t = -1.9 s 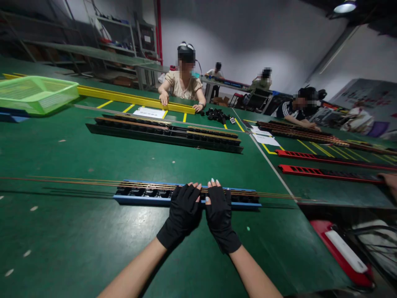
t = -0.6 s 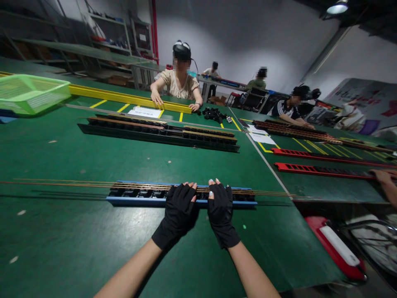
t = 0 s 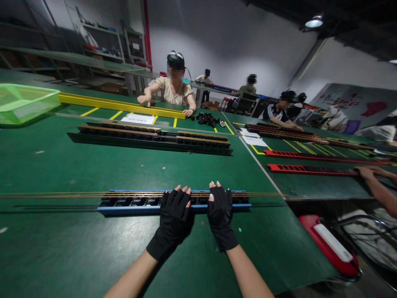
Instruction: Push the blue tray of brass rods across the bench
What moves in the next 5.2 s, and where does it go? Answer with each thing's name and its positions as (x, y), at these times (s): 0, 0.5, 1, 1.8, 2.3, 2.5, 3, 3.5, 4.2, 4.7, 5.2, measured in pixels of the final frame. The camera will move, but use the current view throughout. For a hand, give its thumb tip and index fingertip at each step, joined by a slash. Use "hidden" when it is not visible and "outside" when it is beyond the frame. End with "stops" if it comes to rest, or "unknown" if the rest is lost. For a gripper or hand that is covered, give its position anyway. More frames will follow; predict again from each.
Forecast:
blue tray of brass rods: (175, 202) (183, 204) (183, 202) (182, 199) (184, 202) (184, 202) (185, 202) (182, 201) (175, 203) stops
left hand: (187, 205)/(193, 191) (182, 203)/(190, 190) (182, 202)/(190, 189) (185, 206)/(193, 192) (184, 204)/(193, 190) (185, 204)/(193, 190) (186, 204)/(194, 192) (188, 205)/(194, 191) (182, 202)/(189, 192) (180, 202)/(185, 190) (171, 198)/(177, 187)
right hand: (214, 197)/(211, 184) (219, 195)/(217, 185) (220, 194)/(220, 185) (235, 191)/(235, 182) (243, 190)/(244, 183) (248, 191)/(248, 186) (253, 191)/(255, 184) (246, 189)/(247, 182) (195, 197)/(192, 186) (197, 198)/(192, 187) (199, 197)/(193, 186)

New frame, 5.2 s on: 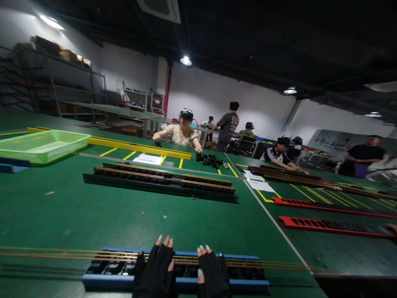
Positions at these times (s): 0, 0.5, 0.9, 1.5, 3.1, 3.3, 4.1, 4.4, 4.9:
blue tray of brass rods: (177, 271) (182, 268) (184, 270) (182, 268) (177, 270) (176, 270) (174, 250) (168, 231) (161, 213)
left hand: (171, 265)/(180, 248) (160, 263)/(169, 245) (151, 265)/(159, 248) (137, 259)/(142, 244) (109, 257)/(113, 239) (110, 256)/(115, 238) (156, 256)/(163, 237) (153, 235)/(157, 219) (150, 216)/(151, 201)
right hand: (205, 264)/(198, 246) (205, 267)/(200, 250) (206, 269)/(201, 250) (205, 268)/(200, 250) (204, 271)/(200, 252) (199, 273)/(200, 252) (185, 261)/(192, 235) (176, 240)/(183, 218) (165, 218)/(173, 200)

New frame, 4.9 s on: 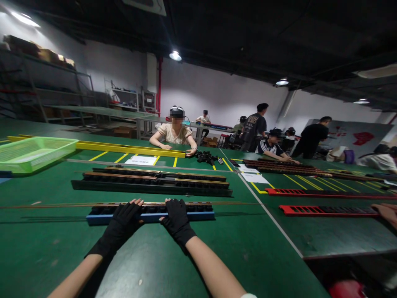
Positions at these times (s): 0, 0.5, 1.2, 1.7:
blue tray of brass rods: (154, 214) (149, 204) stops
left hand: (142, 218)/(142, 203) (138, 206)/(138, 194) (126, 226)/(120, 208) outside/(66, 296)
right hand: (158, 219)/(166, 200) (153, 210)/(160, 192) (160, 215)/(165, 194) (225, 237)/(226, 221)

